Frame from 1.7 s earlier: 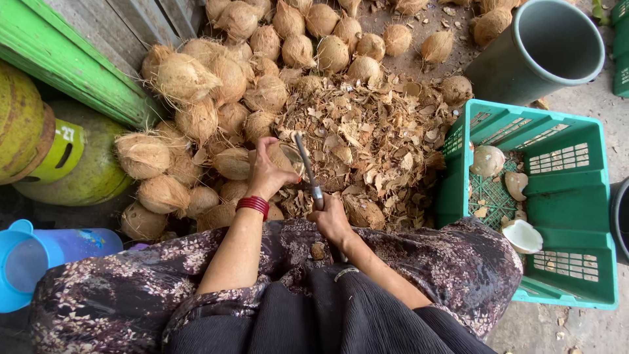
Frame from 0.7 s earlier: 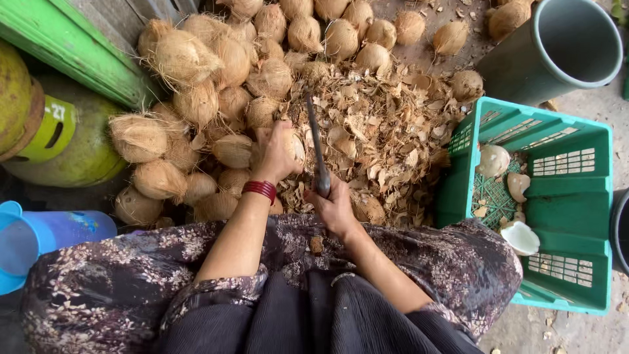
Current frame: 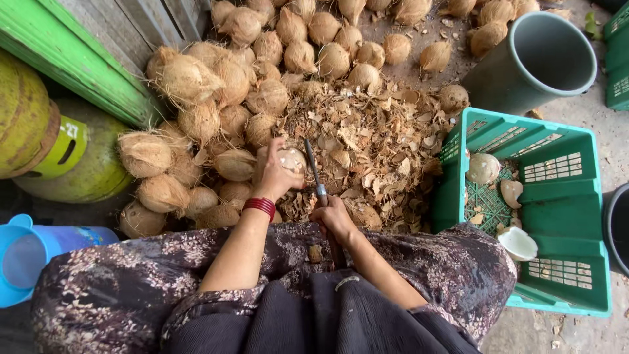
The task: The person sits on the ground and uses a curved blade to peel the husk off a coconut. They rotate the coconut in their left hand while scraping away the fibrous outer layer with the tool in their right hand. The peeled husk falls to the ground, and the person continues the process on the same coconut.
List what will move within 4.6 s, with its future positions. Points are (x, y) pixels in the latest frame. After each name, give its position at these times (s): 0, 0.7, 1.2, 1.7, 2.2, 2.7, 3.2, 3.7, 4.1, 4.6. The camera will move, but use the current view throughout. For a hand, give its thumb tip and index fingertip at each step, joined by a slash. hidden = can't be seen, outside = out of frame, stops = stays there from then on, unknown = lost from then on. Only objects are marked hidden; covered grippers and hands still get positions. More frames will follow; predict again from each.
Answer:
partly shelled coconut: (289, 164) (299, 168) (298, 169) (289, 165) (292, 168) (290, 167) (286, 172) (303, 168) (300, 166) (295, 173)
cleaver with wooden handle: (320, 189) (332, 177) (331, 180) (331, 194) (323, 183) (315, 185) (324, 194) (327, 186) (333, 177) (318, 189)
left hand: (301, 187)/(281, 142) (292, 179)/(296, 144) (295, 185)/(293, 147) (307, 180)/(271, 145) (307, 186)/(287, 145) (304, 184)/(282, 148) (295, 190)/(289, 145) (304, 186)/(299, 146) (306, 189)/(295, 148) (289, 180)/(288, 147)
right hand: (314, 215)/(316, 213) (319, 206)/(326, 207) (325, 211)/(327, 206) (322, 219)/(328, 215) (319, 212)/(322, 208) (315, 213)/(314, 204) (320, 219)/(322, 216) (320, 211)/(322, 205) (321, 207)/(330, 205) (316, 217)/(320, 208)

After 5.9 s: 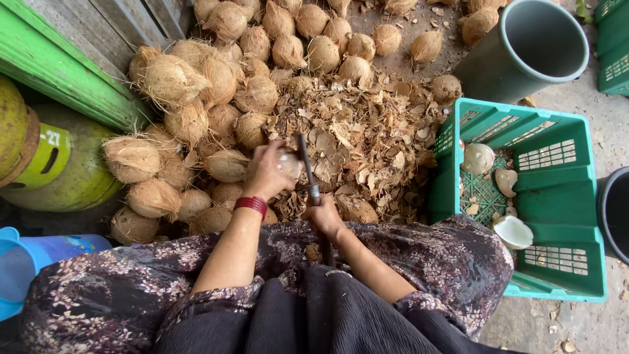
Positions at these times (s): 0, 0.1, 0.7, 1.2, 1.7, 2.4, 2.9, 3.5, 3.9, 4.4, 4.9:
cleaver with wooden handle: (313, 188) (312, 185) (312, 185) (322, 177) (318, 189) (321, 189) (316, 192) stops
left hand: (294, 189)/(283, 143) (291, 190)/(281, 143) (292, 188)/(285, 142) (288, 185)/(270, 141) (299, 182)/(277, 138) (303, 184)/(282, 137) (296, 189)/(285, 142) (301, 181)/(270, 146) (300, 182)/(271, 146) (302, 175)/(266, 140) (301, 173)/(262, 140)
right hand: (304, 210)/(305, 206) (305, 211)/(307, 208) (305, 215)/(308, 213) (310, 209)/(315, 203) (313, 215)/(315, 210) (318, 214)/(323, 208) (317, 217)/(317, 213) (311, 219)/(316, 214) stops

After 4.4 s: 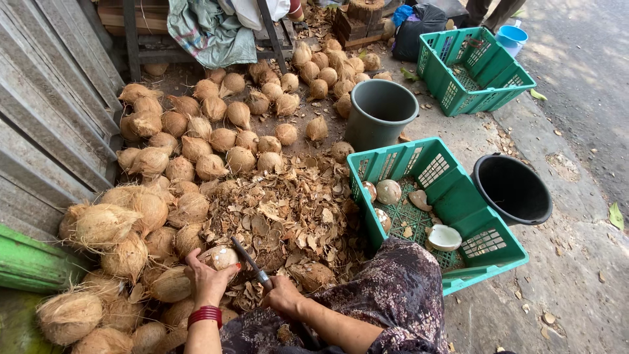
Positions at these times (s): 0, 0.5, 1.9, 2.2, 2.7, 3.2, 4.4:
partly shelled coconut: (219, 260) (218, 257) (210, 246) (212, 252) (216, 253) (217, 253) (214, 246)
cleaver with wooden handle: (260, 275) (261, 279) (251, 253) (243, 262) (243, 264) (244, 265) (252, 261)
left hand: (238, 266)/(195, 249) (237, 265)/(191, 251) (226, 256)/(191, 231) (228, 263)/(195, 235) (229, 267)/(198, 238) (231, 260)/(201, 235) (233, 260)/(202, 234)
right hand: (264, 303)/(263, 296) (263, 305)/(265, 298) (252, 271)/(251, 270) (251, 282)/(244, 271) (245, 279)/(241, 271) (245, 281)/(245, 278) (252, 287)/(253, 284)

